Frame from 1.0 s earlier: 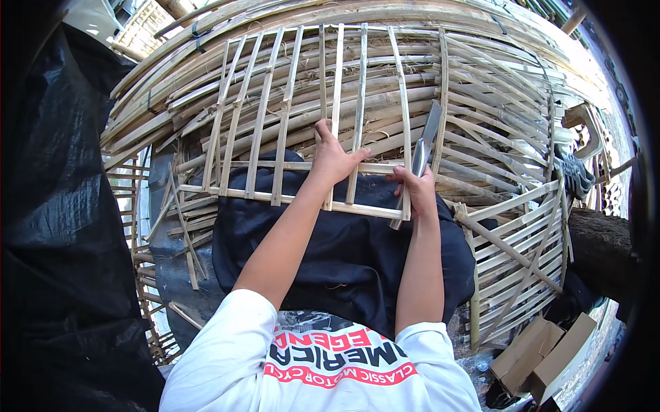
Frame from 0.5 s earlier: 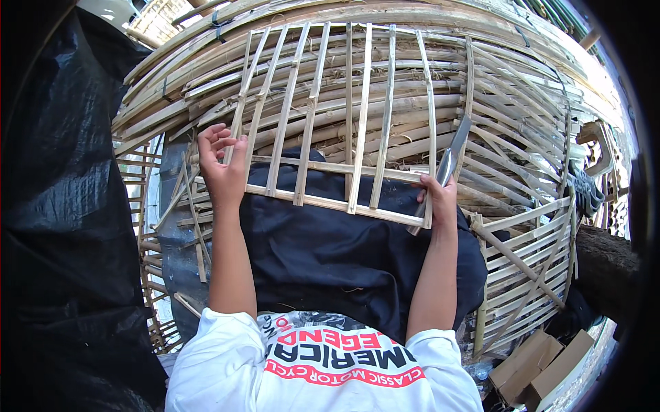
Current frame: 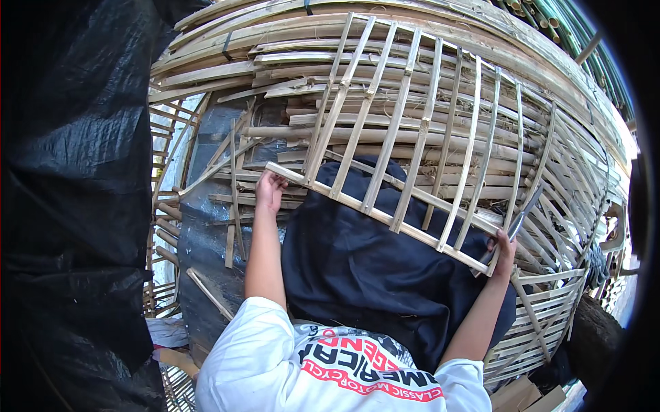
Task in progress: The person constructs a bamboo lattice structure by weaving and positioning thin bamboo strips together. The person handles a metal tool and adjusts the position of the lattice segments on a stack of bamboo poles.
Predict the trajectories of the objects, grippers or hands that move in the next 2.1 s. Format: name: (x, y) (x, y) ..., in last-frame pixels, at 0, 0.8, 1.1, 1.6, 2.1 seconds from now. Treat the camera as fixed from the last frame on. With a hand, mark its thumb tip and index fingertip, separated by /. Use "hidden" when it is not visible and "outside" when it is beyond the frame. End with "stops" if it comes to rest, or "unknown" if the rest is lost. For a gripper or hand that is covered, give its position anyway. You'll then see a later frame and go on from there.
metal knife: (520, 219) (517, 218) (513, 216) (514, 213) (510, 209)
left hand: (268, 168)/(273, 169) (273, 154)/(281, 147) (275, 158)/(278, 145) (275, 154)/(269, 133) (270, 150)/(256, 126)
right hand: (500, 228)/(500, 227) (499, 226)/(499, 226) (494, 221)/(495, 220) (491, 221)/(493, 217) (487, 226)/(492, 214)

